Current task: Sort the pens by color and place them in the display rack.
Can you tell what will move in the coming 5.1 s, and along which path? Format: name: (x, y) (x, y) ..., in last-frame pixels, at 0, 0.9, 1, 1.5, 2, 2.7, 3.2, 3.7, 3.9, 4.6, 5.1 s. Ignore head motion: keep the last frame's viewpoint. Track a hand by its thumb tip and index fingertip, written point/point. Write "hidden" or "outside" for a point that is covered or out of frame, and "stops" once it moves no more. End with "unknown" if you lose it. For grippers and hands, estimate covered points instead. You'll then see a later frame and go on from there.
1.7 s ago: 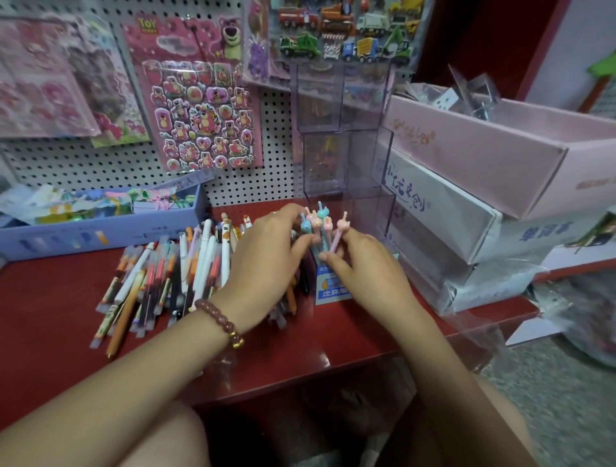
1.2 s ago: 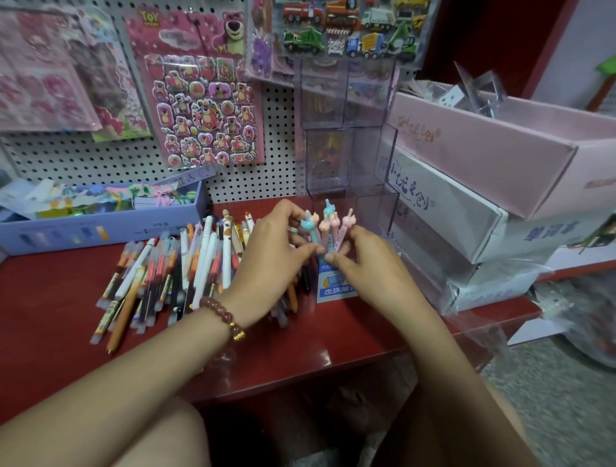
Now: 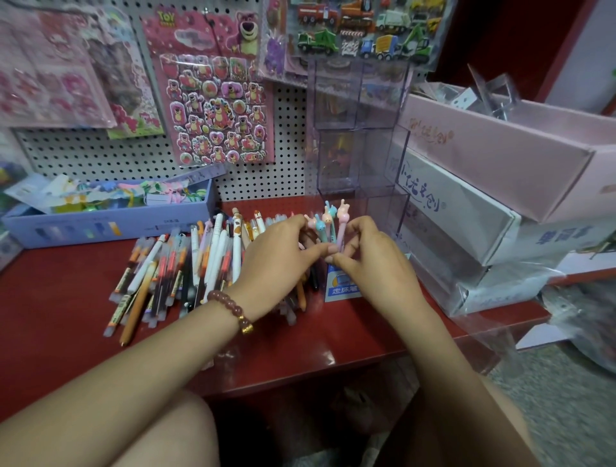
pink bunny-topper pen: hidden hidden hidden (189, 244) (176, 248) (257, 281) (251, 278) (235, 291) (229, 295) (210, 312) (308, 214)
orange gel pen with clear cap: hidden hidden hidden hidden hidden hidden hidden hidden hidden (82, 277) (120, 213)
left hand: (337, 242)/(313, 242) (156, 280)/(161, 271) (173, 284)/(181, 263) (172, 273)/(171, 270) (133, 292)/(126, 277) (196, 310)/(213, 271) (193, 269)/(202, 261) (147, 290)/(158, 270) (139, 284)/(151, 258) (99, 249)/(107, 230) (121, 178)/(133, 199)
right hand: (322, 252)/(343, 227) (209, 281)/(205, 288) (212, 278)/(208, 284) (219, 271)/(215, 277) (190, 270)/(185, 259) (248, 246)/(262, 277) (243, 245)/(258, 270) (220, 261)/(243, 285) (215, 265)/(237, 288) (189, 280)/(222, 295) (300, 202)/(289, 225)

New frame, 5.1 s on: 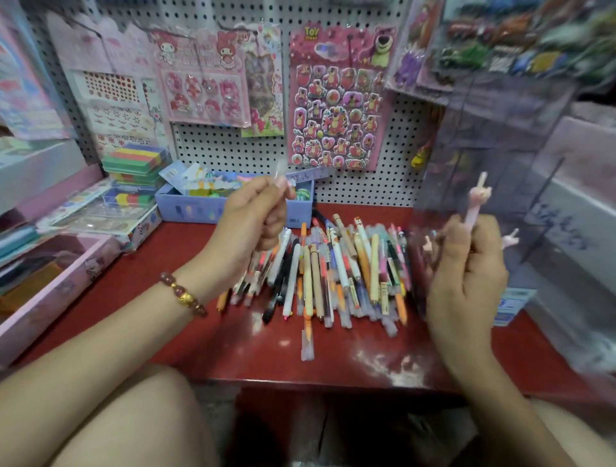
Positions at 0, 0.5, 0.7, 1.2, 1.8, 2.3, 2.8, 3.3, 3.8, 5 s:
bunch of pastel animal-topper pens: (459, 258) (459, 258) (459, 258) (459, 258) (439, 254) (445, 245) (454, 252) stops
pink bunny-topper pen: (466, 236) (589, 250) (537, 249) (494, 248) (458, 257) hidden hidden hidden hidden hidden
orange gel pen with clear cap: (276, 207) (403, 245) (405, 245) (391, 251) (371, 283) (351, 276) (276, 263) (245, 291) hidden hidden
cream pen with orange animal topper: (374, 267) (374, 267) (374, 267) (374, 267) (374, 267) (374, 267) (374, 267) (377, 268) (425, 205) (463, 255)
tan pen with brown animal topper: (345, 237) (345, 237) (345, 237) (345, 237) (345, 237) (345, 237) (345, 237) (345, 237) (345, 237) (404, 181)
left hand: (281, 177)/(290, 197) (412, 212)/(431, 211) (413, 215)/(424, 216) (403, 231)/(402, 239) (394, 242)/(386, 231) (373, 236)/(364, 224) (293, 227)/(287, 219) (260, 262)/(259, 240) (334, 234)/(340, 226) (389, 201)/(402, 185)
right hand: (460, 223)/(440, 243) (583, 242)/(572, 221) (540, 248)/(517, 232) (493, 234)/(478, 248) (466, 259)/(463, 253) (436, 237)/(465, 243) (392, 253)/(409, 230) (367, 281)/(382, 268) (398, 258)/(402, 251) (465, 262)/(476, 251)

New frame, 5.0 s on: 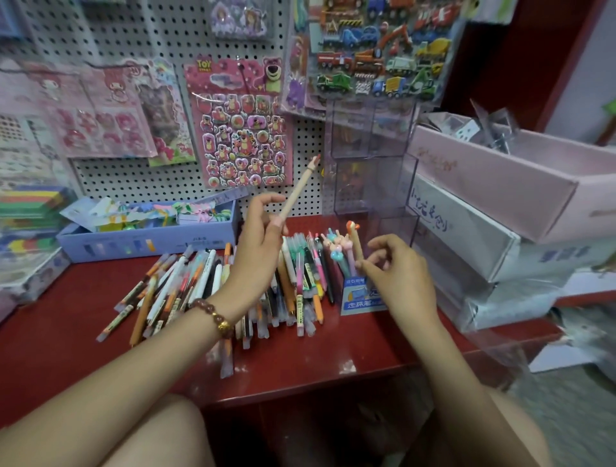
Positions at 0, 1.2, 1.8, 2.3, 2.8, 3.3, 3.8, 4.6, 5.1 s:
bunch of pastel animal-topper pens: (338, 252) (337, 252) (350, 242) (347, 247) (344, 247) (355, 251) stops
tan pen with brown animal topper: (296, 193) (381, 234) hidden hidden hidden hidden hidden hidden hidden
cream pen with orange animal topper: (227, 301) (227, 301) (227, 301) (227, 301) (227, 301) (227, 301) (227, 301) (224, 295) (252, 270)
left hand: (281, 213)/(288, 197) (352, 261)/(328, 251) (358, 250)/(336, 243) (358, 255)/(330, 233) (360, 259)/(333, 251) (277, 260)/(277, 232) (209, 318)/(223, 286) (205, 279)/(213, 277) (224, 314)/(214, 282)
right hand: (359, 257)/(366, 245) (377, 237)/(385, 243) (367, 261)/(370, 267) (365, 255)/(360, 246) (361, 264)/(360, 242) (319, 249)/(309, 250) (271, 276)/(262, 284) (216, 286)/(215, 298) (240, 276)/(233, 300)

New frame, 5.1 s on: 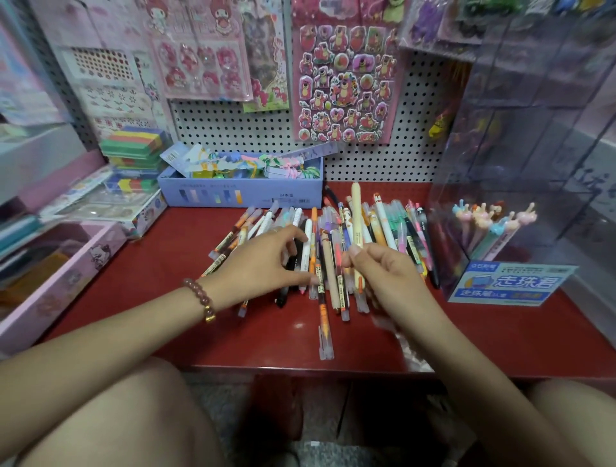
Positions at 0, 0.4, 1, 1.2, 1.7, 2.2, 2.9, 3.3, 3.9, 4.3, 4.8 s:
cream pen with orange animal topper: (358, 236) (352, 228) (368, 233) (374, 231) (503, 205) (509, 210) (592, 205) (538, 220) (528, 223) (523, 234) (510, 240)
white chicken-topper pen: (306, 250) (307, 244) (291, 209) (296, 185) (395, 177) (502, 209) (591, 192) (535, 203) (532, 200) hidden hidden
left hand: (321, 280)/(309, 243) (311, 277)/(303, 228) (290, 238)/(295, 231) (294, 226)/(301, 226) (385, 230)/(398, 220) (510, 253)/(495, 260) (496, 242)/(473, 195) (498, 246)/(462, 228) (515, 229)/(470, 217) (501, 235)/(468, 217) (507, 242)/(465, 232)
right hand: (351, 242)/(341, 267) (351, 242)/(338, 265) (367, 239)/(351, 228) (376, 236)/(358, 221) (477, 200)/(468, 170) (506, 220)/(483, 192) (587, 184)/(592, 204) (526, 210)/(536, 215) (511, 227)/(523, 238) (518, 236)/(528, 198) (510, 242)/(519, 199)

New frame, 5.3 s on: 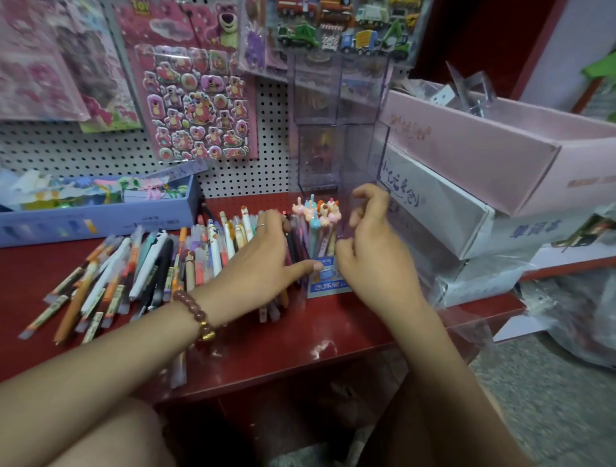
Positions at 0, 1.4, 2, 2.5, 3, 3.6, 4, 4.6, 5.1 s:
cream pen with orange animal topper: (332, 234) (332, 234) (332, 234) (332, 234) (332, 234) (332, 234) (332, 234) (348, 228) hidden
white pen with gray animal topper: hidden (92, 248) (139, 255) (138, 266) (137, 273) (157, 265) (230, 215) (418, 198) (395, 204)
white pen with black animal topper: hidden (70, 278) (70, 278) (70, 278) (73, 273) (69, 227) (204, 200) (413, 189) (393, 195)
left hand: (321, 258)/(288, 231) (66, 250)/(63, 249) (108, 320)/(123, 292) (100, 294)/(92, 293) (106, 289)/(89, 290) (101, 256)/(93, 256) (206, 235)/(201, 237) (347, 249)/(347, 203) (354, 240)/(353, 208)
right hand: (345, 236)/(354, 191) (173, 285)/(147, 291) (147, 241)/(139, 258) (147, 251)/(139, 269) (148, 261)/(137, 279) (169, 250)/(156, 267) (230, 209)/(217, 208) (396, 194)/(398, 203) (374, 200)/(375, 208)

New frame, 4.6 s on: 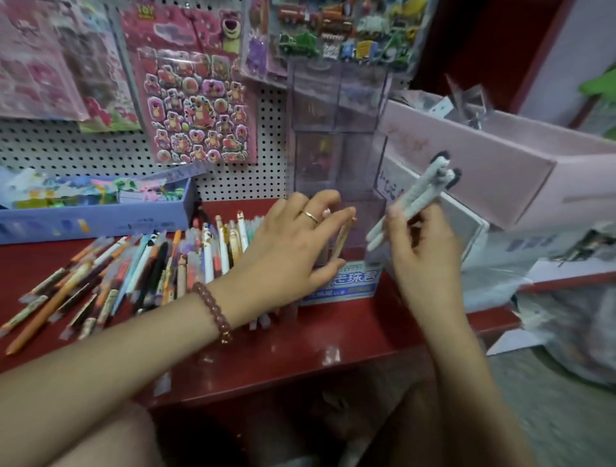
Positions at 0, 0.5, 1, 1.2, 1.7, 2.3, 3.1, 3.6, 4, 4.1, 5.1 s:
bunch of pastel animal-topper pens: hidden hidden (314, 234) (304, 232) (308, 234) (311, 231) (308, 232) (308, 230) (309, 234) (309, 234) (291, 239)
white pen with gray animal topper: (412, 209) (386, 214) (356, 222) (349, 221) (350, 218) (348, 229) (332, 238) hidden hidden hidden hidden
white pen with black animal topper: (406, 199) (386, 205) (357, 211) (344, 216) (346, 213) (343, 224) (332, 233) hidden hidden hidden hidden
clear tiered display rack with blue label: (339, 178) (339, 178) (339, 178) (339, 178) (339, 178) (339, 178) (339, 178) (339, 178) (339, 178) (339, 178) (323, 185)
left hand: (340, 258)/(342, 212) (347, 249)/(347, 217) (327, 238)/(333, 218) (325, 239)/(308, 185) (322, 244)/(300, 233) (326, 248)/(304, 214) (320, 241)/(312, 191) (315, 240)/(308, 197) (321, 253)/(290, 181) (321, 255)/(281, 188) (310, 272)/(281, 237)
right hand: (390, 204)/(392, 213) (369, 209)/(370, 217) (342, 221)/(349, 231) (333, 224)/(342, 231) (338, 221)/(344, 225) (337, 233)/(343, 237) (336, 240)/(340, 228) (337, 228)/(329, 210) (349, 235)/(345, 201) (369, 241)/(361, 212) (341, 286)/(367, 242)

